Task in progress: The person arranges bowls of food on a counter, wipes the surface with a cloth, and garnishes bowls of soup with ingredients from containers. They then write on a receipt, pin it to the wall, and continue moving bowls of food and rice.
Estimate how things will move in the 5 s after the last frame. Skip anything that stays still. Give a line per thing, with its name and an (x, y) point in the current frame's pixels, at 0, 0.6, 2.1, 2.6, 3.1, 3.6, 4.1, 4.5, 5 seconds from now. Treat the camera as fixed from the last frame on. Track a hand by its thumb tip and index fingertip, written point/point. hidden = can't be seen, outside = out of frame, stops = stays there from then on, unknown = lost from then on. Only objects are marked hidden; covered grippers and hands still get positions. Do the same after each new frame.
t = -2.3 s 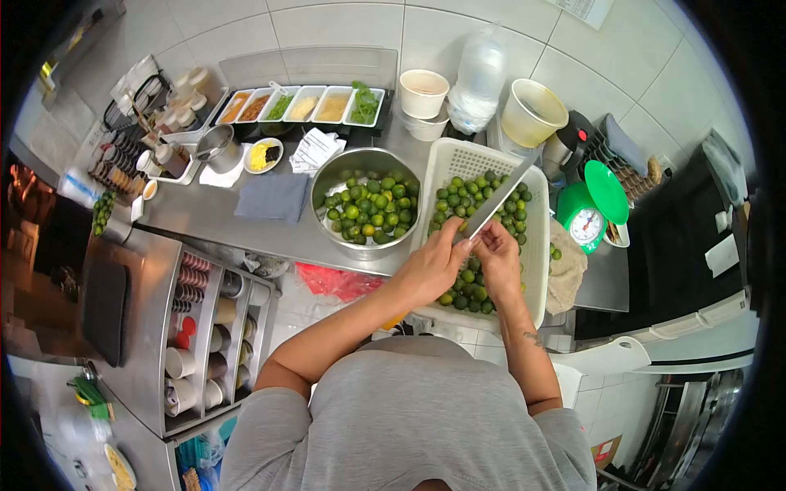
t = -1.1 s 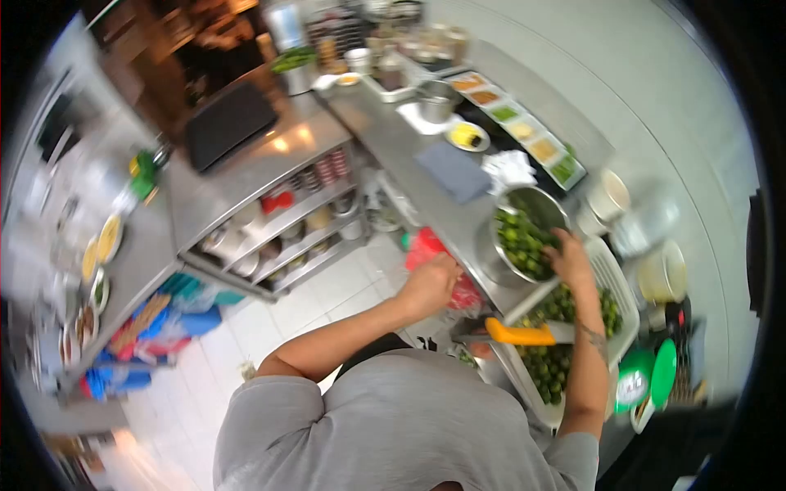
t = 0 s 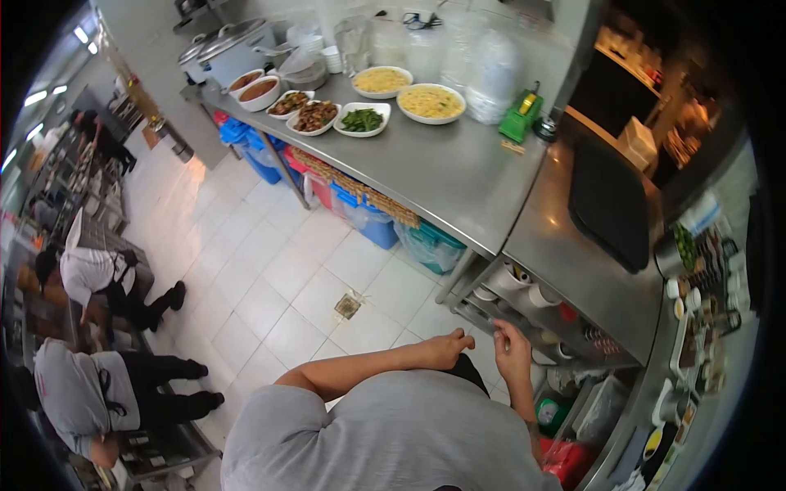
white square bowl of dark leafy greens: (361, 119) (361, 119) (494, 186) (533, 205) (542, 214) (536, 209) (560, 251) (581, 260) (597, 252)
white square bowl of dark stir-fried beef: (314, 117) (314, 117) (414, 161) (493, 176) stops
white square bowl of meat and green peppers: (290, 103) (290, 103) (290, 103) (290, 103) (292, 112) (332, 119) (416, 148) (452, 147) hidden
left hand: (453, 355)/(469, 348) (365, 222)/(379, 214) (375, 140)/(381, 144) (369, 119)/(375, 124) (272, 105)/(275, 108) (311, 118)/(315, 120) (390, 141)/(394, 144) (426, 130)/(427, 132) (623, 191)/(634, 194)
right hand: (499, 338)/(498, 323) (447, 174)/(443, 174) (512, 215)/(515, 210) (547, 232)/(550, 232) (550, 244)/(548, 243) (538, 242)/(540, 234) (568, 289)/(571, 276) (588, 293)/(591, 281) (630, 364)/(629, 368)

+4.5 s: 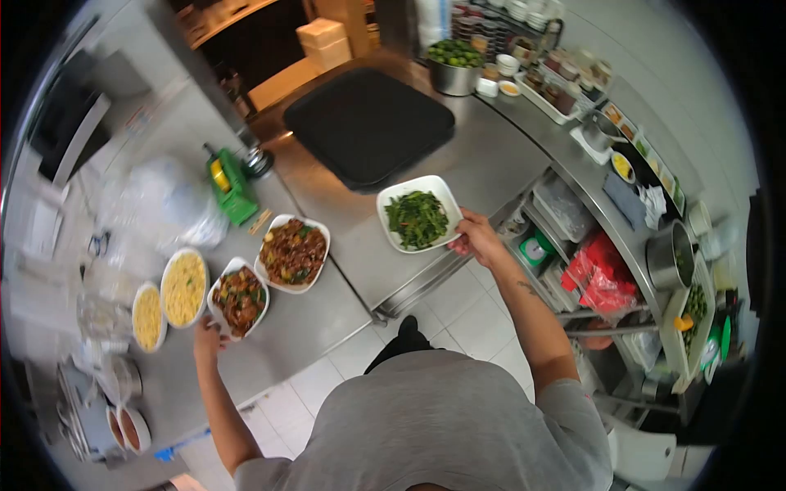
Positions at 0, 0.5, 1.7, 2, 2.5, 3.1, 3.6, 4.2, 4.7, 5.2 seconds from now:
white square bowl of dark leafy greens: (419, 215) (417, 185) (417, 185) (417, 185) (417, 185) (431, 191) (443, 194) (437, 191) stops
blue-grey cloth: (623, 199) (623, 199) (644, 206) (641, 211) (585, 193) (379, 225) (389, 243) (381, 232) (372, 234) (370, 237)
left hand: (213, 323)/(215, 319) (373, 139)/(385, 124) (643, 207)/(638, 201) (642, 212)/(641, 200) (601, 178)/(589, 181) (372, 188)/(374, 168) (416, 203)/(416, 194) (372, 195)/(384, 183) (404, 229)/(412, 210) (396, 221)/(405, 205)
right hand: (460, 229)/(447, 212) (550, 195)/(553, 196) (727, 342)/(730, 341) (668, 217)/(670, 208) (586, 178)/(575, 173) (452, 168)/(439, 164) (457, 168)/(444, 163) (452, 158)/(449, 146) (431, 161)/(429, 164) (417, 158)/(415, 160)

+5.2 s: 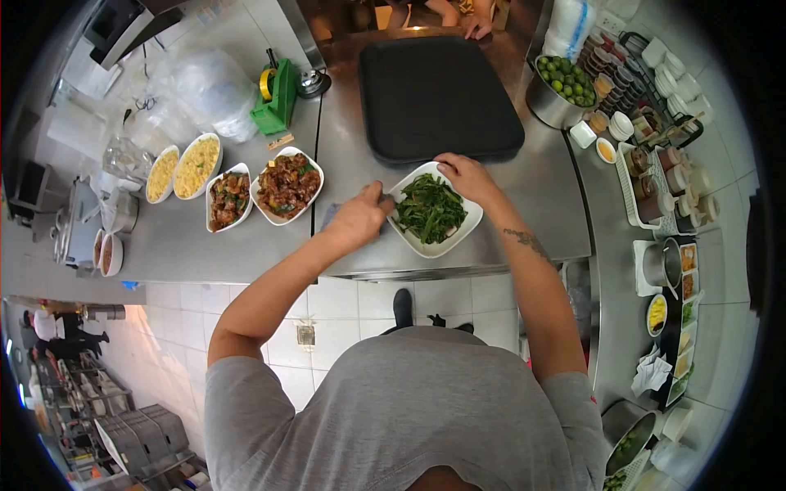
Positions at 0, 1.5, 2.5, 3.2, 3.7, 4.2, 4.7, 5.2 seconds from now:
white square bowl of dark leafy greens: (432, 210) (421, 213) (431, 207) (421, 202) (413, 211) (412, 217) (437, 208) (464, 179)
blue-grey cloth: (340, 215) (347, 242) (513, 278) (351, 217) (442, 278) (343, 262) (397, 271) (563, 278)
left hand: (372, 215)/(391, 204) (402, 256)/(404, 248) (493, 304)/(505, 303) (377, 225)/(385, 210) (438, 265)/(442, 250) (328, 234)/(325, 222) (403, 231)/(418, 236) (588, 234)/(591, 229)
right hand: (440, 164)/(441, 163) (465, 212)/(458, 202) (527, 261)/(524, 247) (464, 199)/(453, 201) (454, 232)/(450, 227) (453, 216)/(444, 204) (479, 219)/(471, 208) (581, 279)/(566, 261)

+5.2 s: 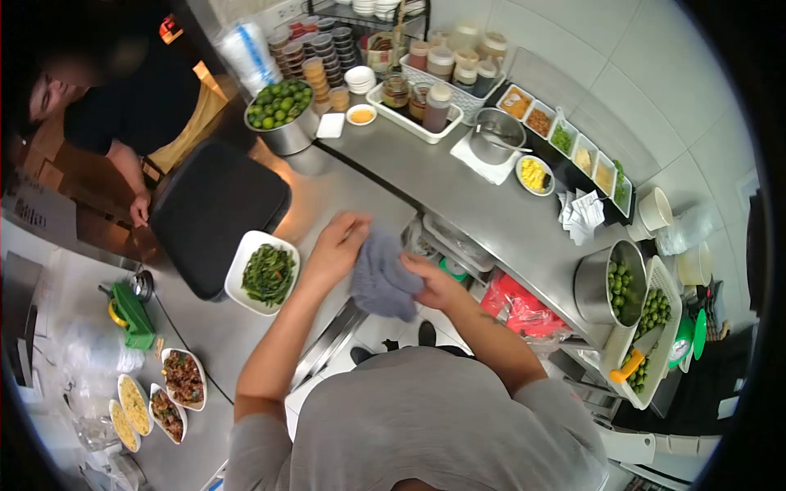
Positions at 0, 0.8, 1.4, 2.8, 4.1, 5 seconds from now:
blue-grey cloth: (384, 274) (517, 240) (406, 291) (242, 380) stops
small metal tongs: (494, 137) (497, 139) (186, 397) (171, 462) (154, 428) (161, 400)
left hand: (362, 225)/(365, 215) (488, 139)/(481, 134) (195, 407)/(186, 402) (180, 470)/(181, 473) (160, 440)/(160, 440) (165, 412)/(162, 410)
right hand: (404, 255)/(385, 251) (519, 248)/(532, 230) (418, 285)/(418, 279) (247, 377)/(240, 369) stops

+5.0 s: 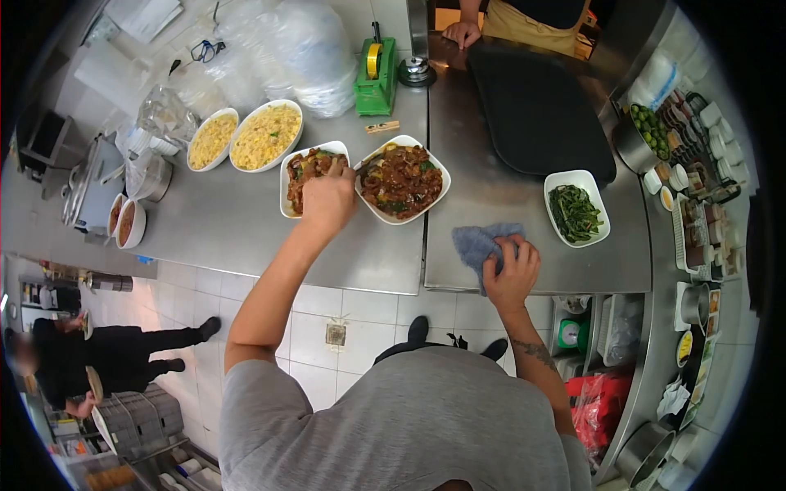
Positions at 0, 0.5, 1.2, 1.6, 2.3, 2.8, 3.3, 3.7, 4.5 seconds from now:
blue-grey cloth: (484, 248) (484, 249) (563, 317) (632, 382) (667, 361) (666, 337) (620, 257) (621, 253) (626, 259)
small metal tongs: (357, 167) (382, 149) (619, 226) (698, 306) stops
squeeze bottle of brown sauce: hidden hidden (702, 260) (702, 260) (704, 258) (696, 241) (566, 211) (488, 237) (315, 230)
left hand: (348, 181)/(347, 175) (371, 159)/(364, 159) (620, 252)/(619, 249) (703, 315)/(700, 308) (702, 276)/(704, 245) (699, 260)/(697, 227) (568, 235)/(566, 200) (507, 252)/(494, 208) (332, 227)/(316, 200)
right hand: (497, 257)/(502, 240) (497, 259)/(502, 242) (576, 317)/(577, 302) (629, 395)/(639, 376) (671, 377)/(682, 365) (660, 339)/(667, 326) (614, 256)/(614, 245) (612, 255)/(615, 242) (619, 257)/(618, 241)

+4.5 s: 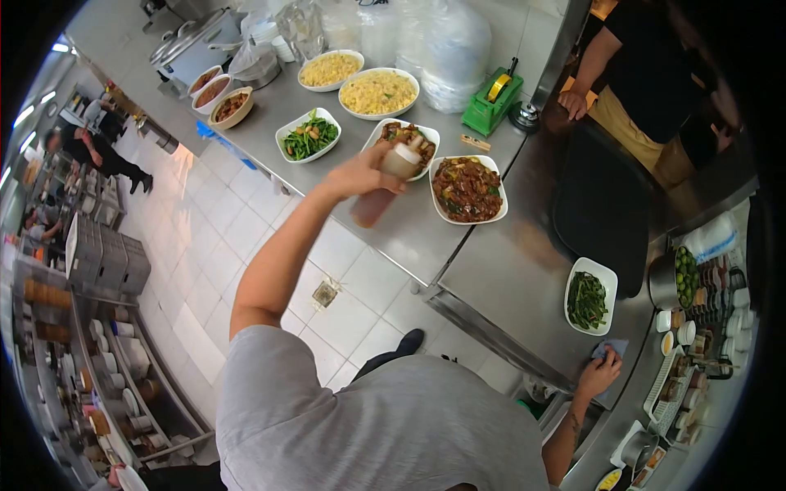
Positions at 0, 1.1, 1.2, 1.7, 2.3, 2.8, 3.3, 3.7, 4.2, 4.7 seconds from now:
blue-grey cloth: (607, 366) (543, 331) (527, 310) (495, 268) (502, 257) (541, 348) (590, 476) (598, 469) (611, 436) (612, 426)
squeeze bottle of brown sauce: (386, 182) (275, 148) (261, 142) (233, 94) (214, 83) (369, 79) (676, 410) stops
left hand: (401, 187)/(399, 161) (288, 161)/(285, 137) (277, 150)/(278, 135) (241, 85)/(242, 80) (236, 122)/(236, 113) (370, 74)/(382, 49) (668, 419)/(689, 400) (663, 417)/(678, 400) (622, 441)/(622, 431) (601, 434)/(608, 434)
right hand: (602, 361)/(609, 347) (538, 339)/(544, 322) (521, 319)/(525, 302) (486, 274)/(495, 258) (488, 270)/(498, 249) (526, 353)/(532, 343) (585, 474)/(597, 470) (592, 465)/(606, 461) (615, 442)/(628, 435) (615, 446)/(622, 449)

